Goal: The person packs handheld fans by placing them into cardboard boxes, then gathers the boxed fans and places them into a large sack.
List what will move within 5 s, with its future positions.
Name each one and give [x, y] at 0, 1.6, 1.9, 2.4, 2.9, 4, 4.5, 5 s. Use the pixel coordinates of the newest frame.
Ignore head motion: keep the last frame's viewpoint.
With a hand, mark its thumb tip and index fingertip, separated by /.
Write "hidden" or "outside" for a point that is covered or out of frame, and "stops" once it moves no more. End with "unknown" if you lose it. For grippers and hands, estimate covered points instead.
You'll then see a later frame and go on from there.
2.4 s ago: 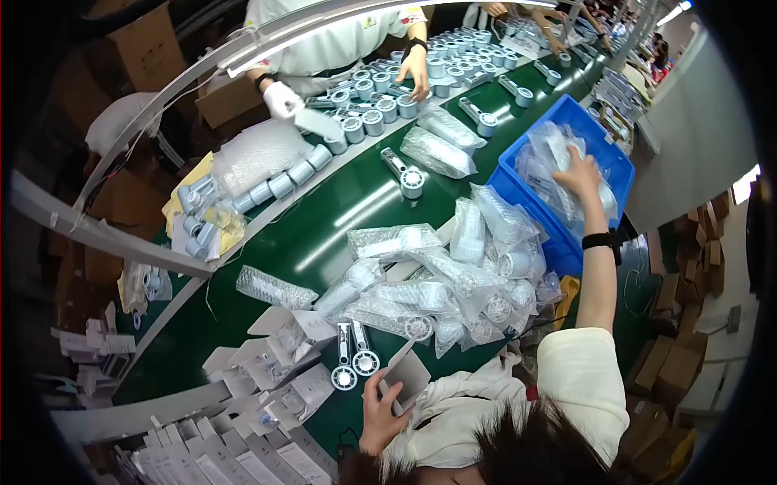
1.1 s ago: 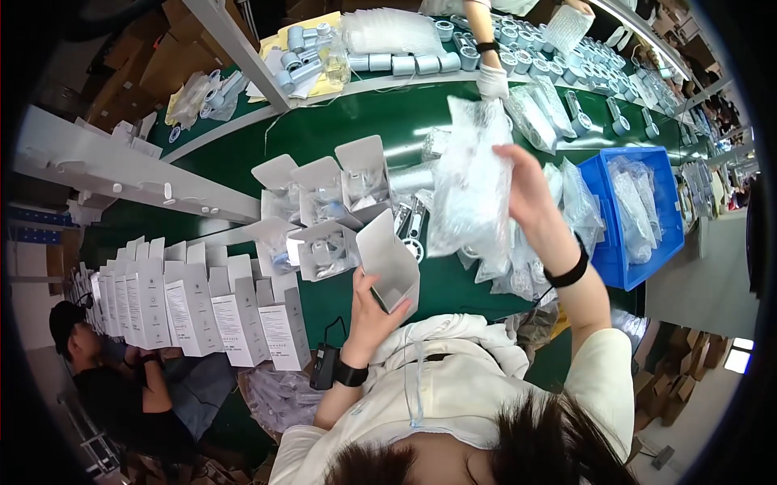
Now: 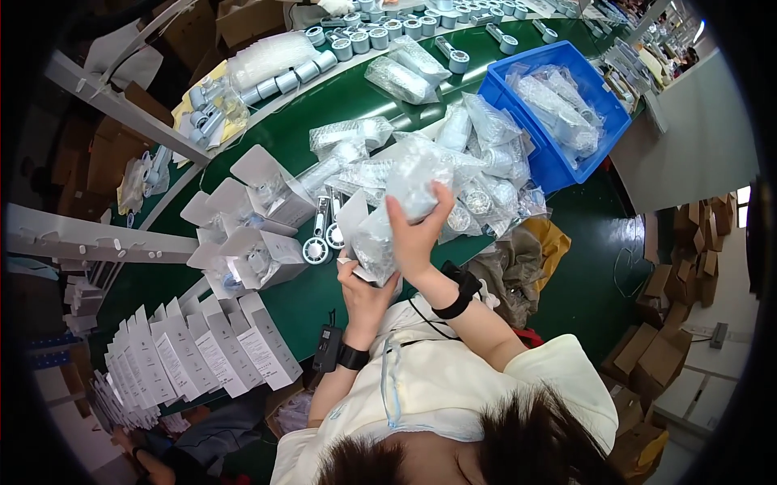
white cardboard box: [359, 236] [351, 263] [352, 265] [342, 265] [334, 267] [103, 107] [198, 159] [143, 188]
bubble-wrapped handheld fan: [403, 204] [361, 272] [363, 264] hidden hidden hidden hidden hidden
white cardboard box with fan inside: [279, 194] [279, 194] [279, 194] [279, 194] [279, 194] [279, 194] [279, 194] [266, 187]
left hand: [393, 274]/[355, 262] [366, 283]/[352, 268] [365, 278]/[355, 266] [347, 266]/[343, 263] [350, 263]/[345, 261] unknown
right hand: [404, 195]/[434, 178] [381, 254]/[365, 248] [393, 245]/[377, 239] [365, 279]/[357, 268] [379, 276]/[366, 266] [241, 47]/outside [214, 167]/[212, 132] [284, 173]/[265, 165]

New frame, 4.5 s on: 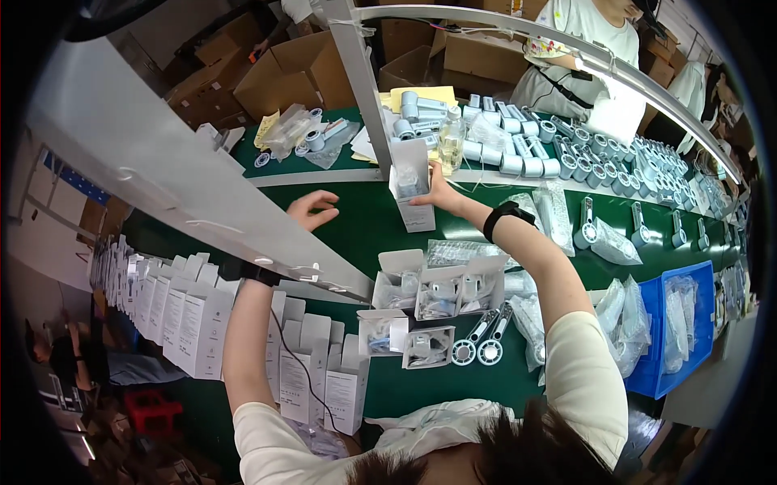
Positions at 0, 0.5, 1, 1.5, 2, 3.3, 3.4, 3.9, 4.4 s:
white cardboard box: [414, 192] [367, 199] stops
white cardboard box with fan inside: [481, 286] [480, 285] [484, 188] [427, 193] [403, 199] stops
white cardboard box with fan inside: [398, 281] [398, 281] [393, 277] [314, 220] [307, 223] stops
white cardboard box with fan inside: [438, 295] [438, 295] [438, 295] [438, 295] [438, 295] [418, 288] stops
bubble-wrapped handheld fan: [461, 252] [461, 252] [461, 252] [461, 252] [414, 250] [464, 276] [515, 275] [649, 318] hidden
left hand: [331, 216]/[334, 200] [376, 279]/[413, 253] [386, 273]/[399, 257] [279, 202]/[283, 190] [264, 234]/[265, 227] [425, 360]/[426, 347] [421, 361]/[423, 348] [416, 363]/[422, 351] [477, 372]/[492, 363]
right hand: [410, 201]/[422, 160] [501, 282]/[477, 251] [498, 159]/[494, 155] [451, 167]/[463, 152] [443, 265]/[436, 242] [453, 273]/[453, 247] [483, 274]/[495, 237] [644, 322]/[656, 303] [515, 226]/[530, 196]

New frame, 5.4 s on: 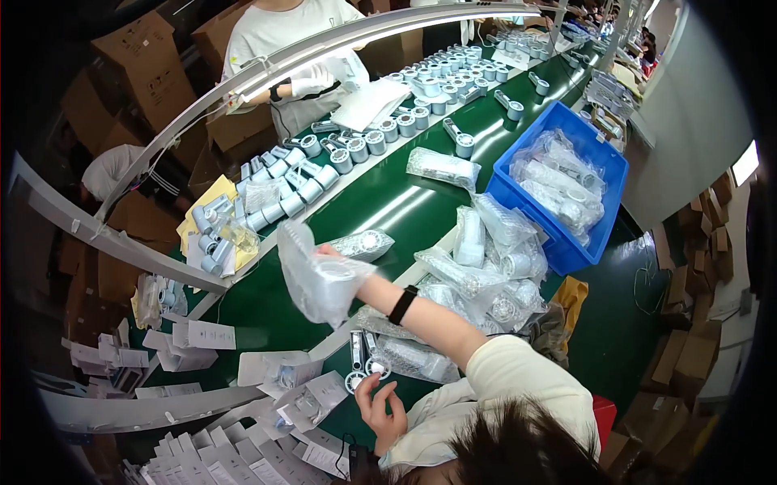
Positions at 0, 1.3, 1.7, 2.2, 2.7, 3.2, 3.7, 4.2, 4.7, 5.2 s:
bubble-wrapped handheld fan: [361, 247] [317, 273] [394, 328] [395, 397] [388, 406] [368, 408] [368, 418] hidden hidden hidden
white cardboard box: hidden [321, 468] [334, 460] [352, 433] [358, 407] [371, 410] [372, 417] [371, 422] [369, 428] [365, 440]
small bagged cable: hidden hidden hidden hidden hidden hidden [520, 295] [412, 413] [371, 418] [368, 436]
left hand: [383, 396]/[385, 389] [368, 455]/[359, 451] [338, 453]/[311, 463] [380, 451]/[336, 449] [395, 416]/[362, 417] [394, 413]/[359, 425] [390, 425]/[354, 430] [368, 422]/[361, 422] stops
right hand: [308, 261]/[294, 270] [318, 274]/[303, 259] [385, 301]/[365, 302] [381, 365]/[372, 368] [406, 374]/[405, 347] [447, 378]/[444, 367] [513, 297]/[521, 290] [433, 398]/[428, 398] [401, 409]/[393, 413] [396, 436]/[386, 442]

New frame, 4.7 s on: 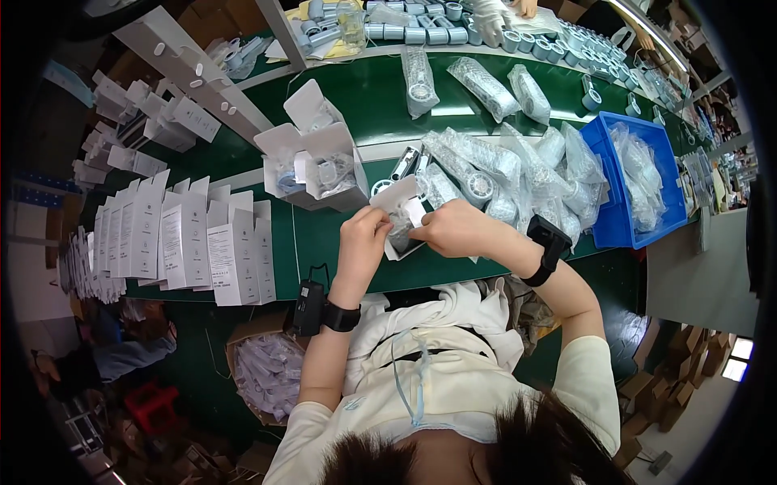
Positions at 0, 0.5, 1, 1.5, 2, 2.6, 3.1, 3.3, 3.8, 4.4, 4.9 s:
white cardboard box: [402, 221] [398, 219] [398, 222] [444, 161] [308, 53] [286, 45] stops
white cardboard box: hidden hidden hidden [166, 228] [175, 234] [350, 126] [359, 213] [363, 206] [421, 165] [423, 162] [410, 164]
bubble-wrapped handheld fan: [419, 82] [419, 82] [419, 82] [419, 82] [419, 82] [419, 82] [357, 88] [369, 98] [488, 119] [455, 114] [461, 151]
bubble-wrapped handheld fan: [483, 89] [483, 89] [483, 89] [483, 89] [483, 89] [483, 89] [483, 89] [483, 89] [514, 80] [496, 75] [496, 75]
bubble-wrapped handheld fan: [529, 93] [529, 93] [529, 93] [529, 93] [529, 93] [529, 93] [529, 93] [529, 93] [525, 81] [513, 73] [513, 73]
left hand: [390, 226]/[384, 222] [389, 227]/[384, 223] [391, 228]/[387, 224] [263, 246]/[239, 225] [203, 255]/[169, 237] [366, 258]/[290, 204] [349, 272]/[327, 224] [365, 267]/[341, 217] [419, 250]/[395, 183] [427, 234]/[407, 186] [432, 212]/[397, 189]
right hand: [436, 234]/[425, 233] [426, 245]/[417, 238] [425, 262]/[414, 234] [458, 212]/[457, 144] [310, 71]/[328, 31] [398, 225]/[370, 143] [328, 101]/[339, 83] [355, 109]/[361, 97] [477, 124]/[475, 107] [455, 106]/[447, 70] [484, 119]/[521, 102]

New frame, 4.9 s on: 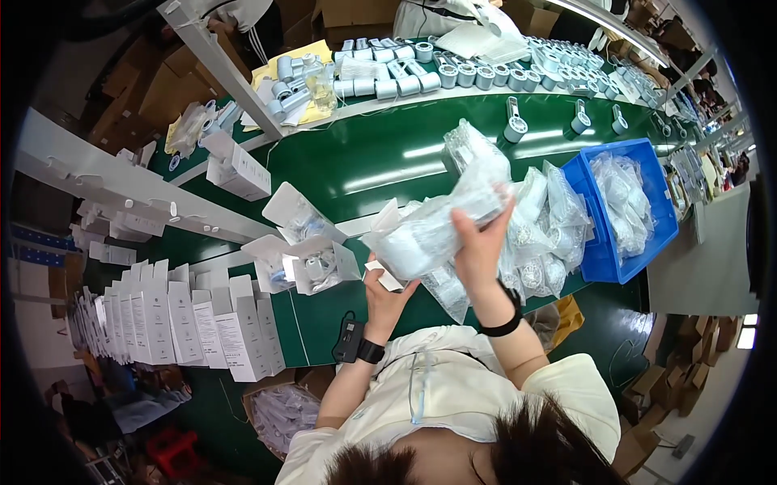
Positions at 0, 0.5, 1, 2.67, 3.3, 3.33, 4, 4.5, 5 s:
white cardboard box: [388, 252] [384, 291] [365, 312] [360, 308] [346, 322] [343, 327] [281, 301] [274, 316] [274, 316]
bubble-wrapped handheld fan: [437, 228] [389, 289] [369, 313] [367, 297] [356, 316] [356, 316] hidden hidden hidden
bubble-wrapped handheld fan: [467, 152] [467, 152] [442, 172] hidden hidden hidden hidden hidden hidden
bubble-wrapped handheld fan: [486, 148] [486, 148] [457, 161] hidden hidden hidden hidden hidden hidden
small bagged cable: hidden hidden hidden [375, 329] [348, 327] [343, 332] [288, 306] hidden hidden
white cardboard box: hidden hidden hidden hidden hidden hidden [158, 306] [233, 299] [402, 316]
left hand: [416, 284]/[380, 270] [399, 313]/[366, 304] [381, 334]/[349, 326] [347, 317]/[342, 311] [327, 329]/[325, 321] [322, 329]/[320, 321] [182, 326]/[147, 325] [232, 372]/[201, 360] [407, 363]/[361, 291]
right hand: [453, 213]/[491, 180] [431, 210]/[433, 187] [434, 173]/[448, 127] [383, 322]/[387, 323] [371, 342]/[364, 317] [368, 342]/[362, 312] [313, 322]/[306, 293] [349, 362]/[343, 315] [427, 321]/[416, 284]

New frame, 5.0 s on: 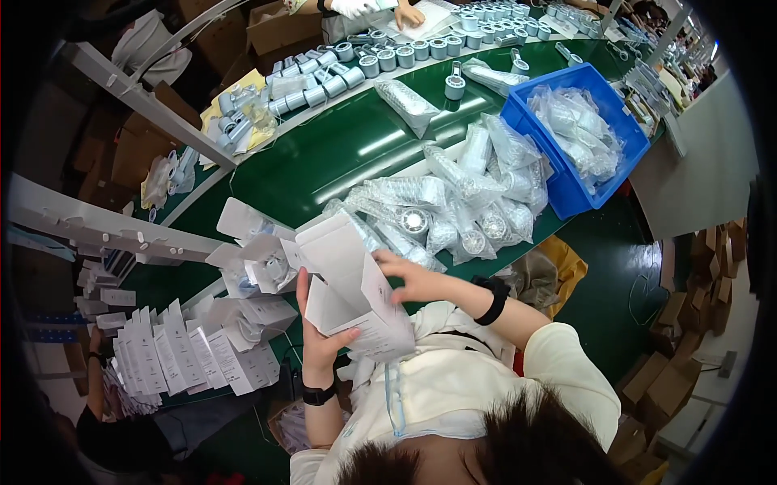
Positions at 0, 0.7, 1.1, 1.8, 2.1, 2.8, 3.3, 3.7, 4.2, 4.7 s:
white cardboard box: [352, 289] [318, 290] [328, 305] [313, 300] [305, 317] [310, 312] [305, 310] [311, 311] [327, 305] [303, 289]
bubble-wrapped handheld fan: [407, 192] [420, 191] [318, 259] [299, 268] [307, 317] [316, 311] [314, 309] [313, 307] [326, 301] [309, 290]
small bagged cable: hidden hidden hidden hidden hidden [557, 210] [302, 324] [315, 319] [334, 314] hidden
left hand: [359, 331]/[306, 272] [341, 308]/[299, 301] [344, 304]/[304, 303] [346, 303]/[309, 313] [328, 324]/[292, 333] [329, 326]/[300, 322] [308, 319]/[302, 318] [305, 321]/[302, 322] [310, 321]/[303, 316] [199, 365]/[180, 365]
right hand: [383, 291]/[367, 258] [401, 190]/[396, 167] [325, 228]/[350, 197] [304, 286]/[302, 261] [475, 240]/[476, 234] [560, 218]/[565, 218] [320, 335]/[304, 324] [347, 334]/[319, 319] [351, 323]/[322, 270] [317, 316]/[311, 267]

